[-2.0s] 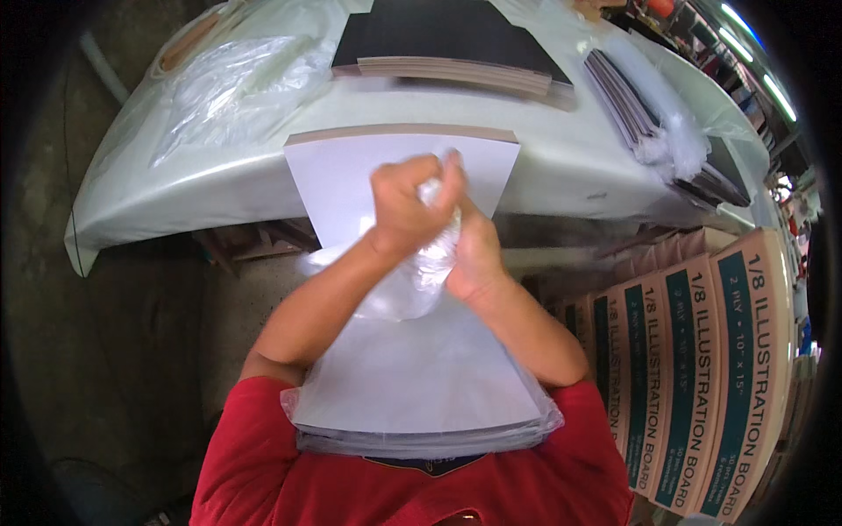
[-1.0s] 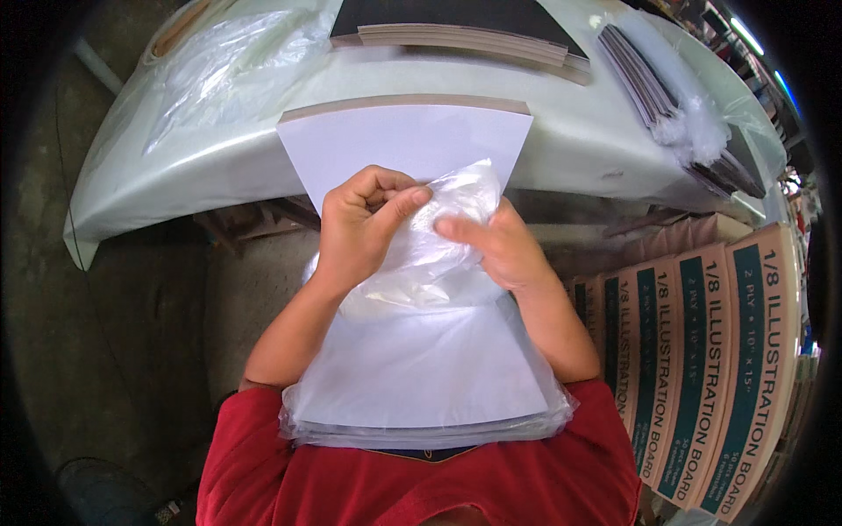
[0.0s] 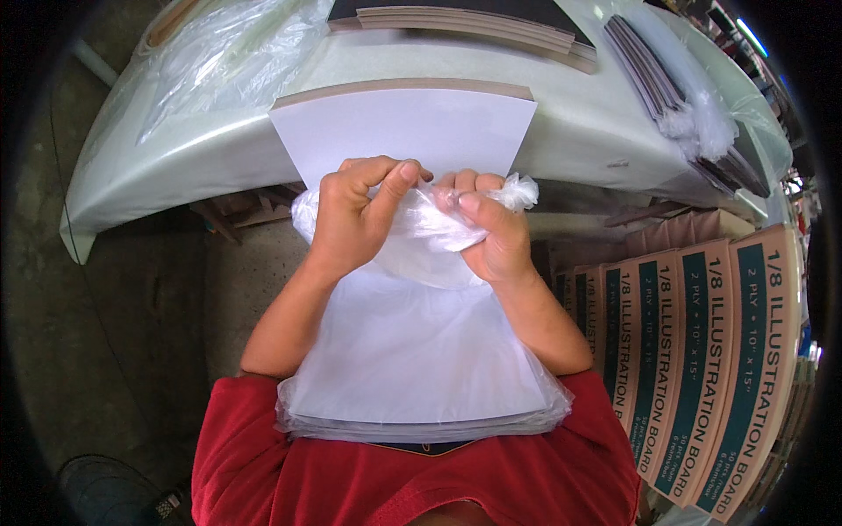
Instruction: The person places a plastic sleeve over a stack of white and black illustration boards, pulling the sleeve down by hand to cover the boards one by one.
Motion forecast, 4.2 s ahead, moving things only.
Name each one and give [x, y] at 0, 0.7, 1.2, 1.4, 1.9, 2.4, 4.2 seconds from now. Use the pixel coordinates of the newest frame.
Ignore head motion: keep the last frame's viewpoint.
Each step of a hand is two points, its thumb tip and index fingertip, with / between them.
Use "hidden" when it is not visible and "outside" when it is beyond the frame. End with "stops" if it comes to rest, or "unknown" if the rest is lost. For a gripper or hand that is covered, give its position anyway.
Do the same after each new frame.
bunch of clear plastic sleeves: [434, 226] [448, 202] [512, 245] [512, 219] [488, 256] [499, 270] [458, 234]
black and white illustration board: [405, 145] [405, 145] [405, 145] [405, 145] [409, 211] [405, 322] [417, 335]
clear plastic sleeve: hidden [482, 262] [406, 245] [413, 148] [410, 185] [411, 328] [420, 338]
left hand: [413, 170]/[415, 179] [379, 309]/[381, 298] [273, 251]/[306, 253] [293, 161]/[294, 128] [293, 190]/[301, 190] [334, 247]/[342, 246] [415, 229]/[411, 219]
right hand: [471, 191]/[467, 203] [608, 196]/[602, 195] [526, 217]/[535, 192] [590, 144]/[590, 131] [534, 179]/[523, 164] [474, 255]/[471, 251] [498, 206]/[497, 205]

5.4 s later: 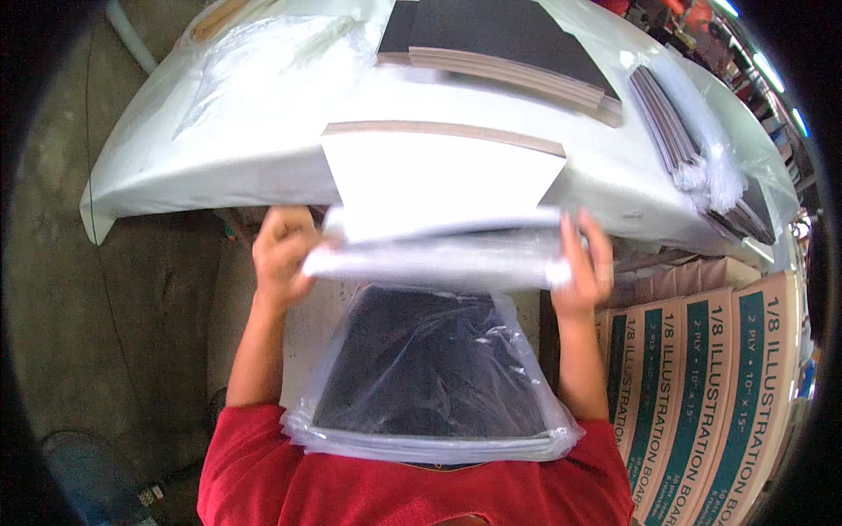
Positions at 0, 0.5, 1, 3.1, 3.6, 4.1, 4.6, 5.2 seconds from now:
bunch of clear plastic sleeves: [555, 274] [507, 299] [539, 245] [512, 252] [491, 258] [492, 264] [532, 329] [507, 315]
black and white illustration board: [441, 239] [428, 223] [445, 373] stops
black and white illustration board: [441, 178] [432, 205] [423, 235] [453, 181] stops
clear plastic sleeve: [434, 260] [428, 227] [446, 377] stops
clear plastic sleeve: hidden hidden hidden hidden hidden hidden [470, 280] [427, 258]
left hand: [318, 242]/[327, 231] [358, 286]/[363, 287] [372, 205]/[373, 191] [485, 239]/[485, 229] [476, 215]/[470, 224] [464, 201]/[461, 208] [389, 272]/[404, 267] [283, 273]/[335, 217]
right hand: [568, 235]/[568, 213] [493, 297]/[492, 297] [557, 180]/[532, 174] [521, 223]/[510, 227] [509, 232]/[498, 217] [512, 240]/[500, 224] [582, 271]/[580, 275] [561, 229]/[563, 212]

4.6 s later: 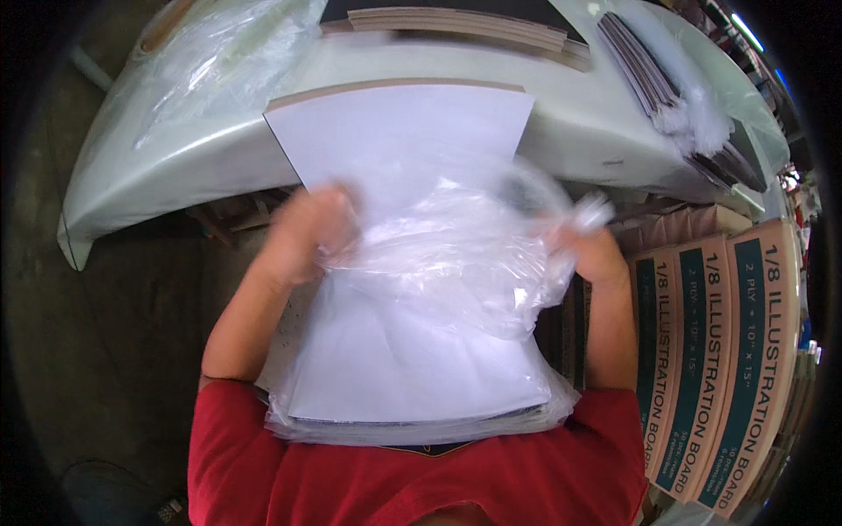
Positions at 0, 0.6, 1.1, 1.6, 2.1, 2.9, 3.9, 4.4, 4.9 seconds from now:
bunch of clear plastic sleeves: [513, 289] [486, 277] [525, 257] [489, 281] [501, 283] [447, 216] [442, 225] [443, 260] [509, 288]
black and white illustration board: [401, 151] [401, 151] [405, 227] [422, 193] [416, 326] [407, 353] stops
clear plastic sleeve: [441, 243] [389, 225] [435, 202] [421, 197] [416, 330] [410, 356] stops
clear plastic sleeve: hidden hidden hidden hidden hidden hidden hidden [402, 196] [453, 253]
left hand: [352, 244]/[368, 236] [240, 260]/[285, 193] [303, 214]/[307, 206] [363, 264]/[378, 238] [329, 259]/[333, 270] [409, 170]/[409, 171] [415, 177]/[410, 179] [343, 124]/[374, 149] [372, 276]/[372, 265]
right hand: [562, 224]/[560, 228] [534, 180]/[535, 164] [568, 202]/[555, 182] [504, 239]/[498, 248] [480, 264]/[473, 258] [451, 174]/[434, 166] [458, 175]/[455, 166] [454, 203]/[448, 199] [545, 185]/[529, 182]

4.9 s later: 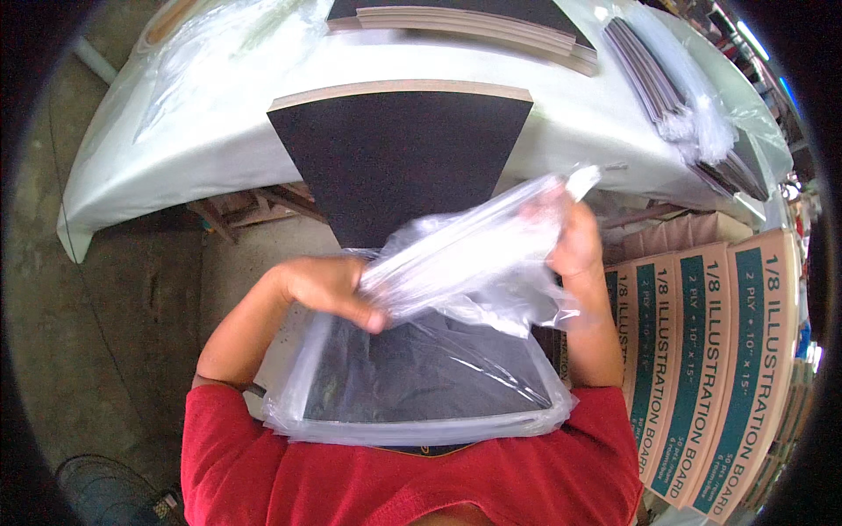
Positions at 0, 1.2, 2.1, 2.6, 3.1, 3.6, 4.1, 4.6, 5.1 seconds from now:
bunch of clear plastic sleeves: [513, 289] [499, 249] [498, 192] [446, 178] [435, 185] [442, 199] [441, 190] [439, 204] [455, 196]
black and white illustration board: [399, 164] [407, 165] [409, 350] stops
clear plastic sleeve: [460, 252] [401, 153] [409, 354] stops
left hand: [377, 274]/[377, 263] [291, 179]/[304, 176] [474, 229]/[458, 195] [418, 157]/[416, 158] [400, 152]/[405, 157] [399, 157]/[398, 151] [400, 158]/[397, 157] [398, 147]/[394, 156] [409, 155]/[412, 163]
right hand: [551, 187]/[536, 184] [521, 185]/[517, 190] [542, 114]/[492, 74] [468, 158]/[455, 145] [443, 150]/[436, 143] [431, 169]/[425, 150] [445, 152]/[439, 141] [465, 176]/[466, 169] [471, 148]/[463, 142]

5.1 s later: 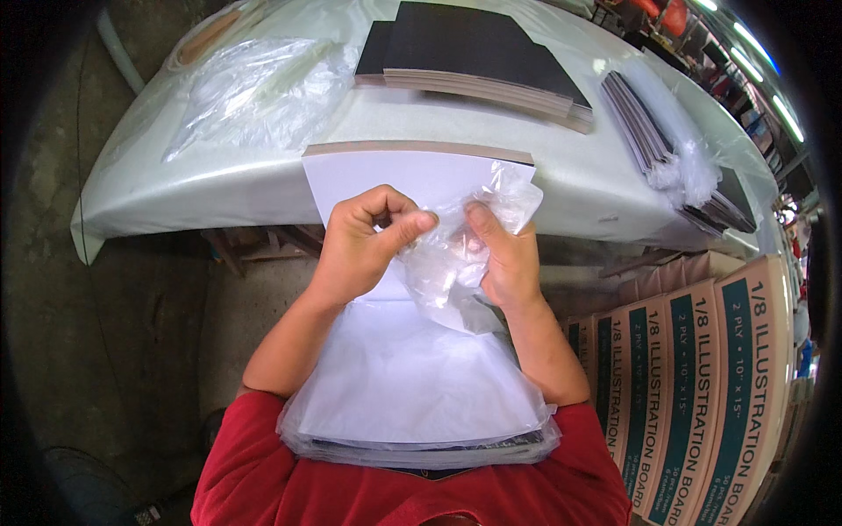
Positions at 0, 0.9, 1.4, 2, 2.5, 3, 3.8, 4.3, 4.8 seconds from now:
bunch of clear plastic sleeves: [460, 250] [553, 312] [505, 343] [541, 316] [496, 301] [496, 272] [451, 268] [468, 294] [535, 294]
black and white illustration board: [414, 184] [414, 184] [414, 184] [420, 283] [422, 373] [415, 384] stops
clear plastic sleeve: hidden [482, 290] [419, 298] [448, 276] [422, 377] [416, 387] stops
clear plastic sleeve: hidden hidden hidden hidden hidden hidden hidden [423, 247] [468, 310]
left hand: [423, 212]/[424, 219] [335, 228]/[356, 246] [300, 312]/[338, 307] [331, 283]/[339, 275] [338, 308]/[345, 309] [431, 235]/[426, 215] [424, 224]/[424, 230] [365, 175]/[380, 196] [367, 292]/[375, 289]
right hand: [475, 208]/[469, 202] [578, 255]/[557, 248] [534, 271]/[536, 228] [570, 257]/[574, 232] [491, 308]/[486, 307] [531, 202]/[488, 161] [466, 227]/[462, 216] [479, 279]/[470, 269] [561, 250]/[547, 235]

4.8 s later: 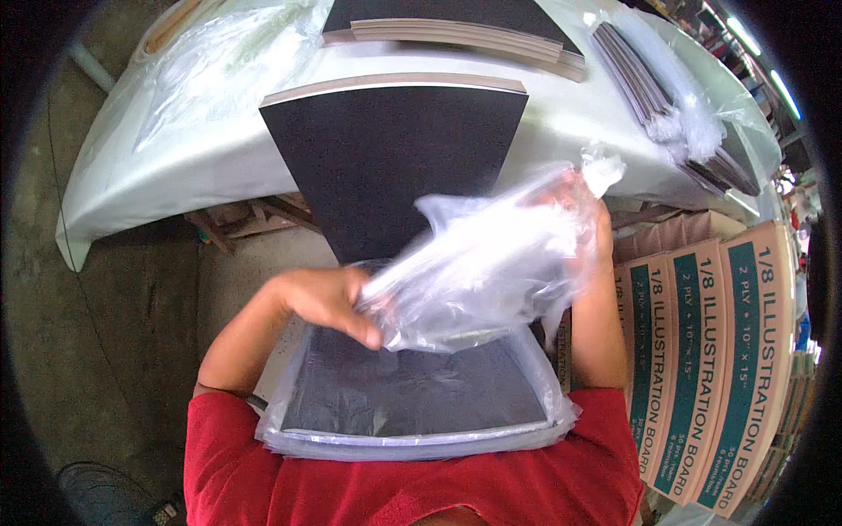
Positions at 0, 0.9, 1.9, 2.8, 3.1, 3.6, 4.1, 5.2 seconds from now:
bunch of clear plastic sleeves: [533, 250] [543, 256] [462, 202] [439, 207] [436, 212] [441, 228] [451, 231] [527, 244]
black and white illustration board: [392, 158] [407, 227] [405, 356] stops
clear plastic sleeve: [460, 270] [385, 252] [407, 362] stops
clear plastic sleeve: hidden hidden hidden hidden hidden hidden [389, 216] [424, 233]
left hand: [350, 256]/[359, 253] [278, 244]/[279, 232] [427, 193]/[417, 183] [400, 176]/[397, 178] [406, 181]/[398, 180] [377, 157]/[378, 164] [400, 170]/[390, 167] [316, 204]/[335, 223]
right hand: [560, 202]/[544, 187] [542, 211]/[546, 199] [479, 149]/[423, 121] [445, 166]/[429, 158] [448, 168]/[431, 158] [476, 189]/[484, 199] [484, 192]/[506, 206] [551, 227]/[528, 215]

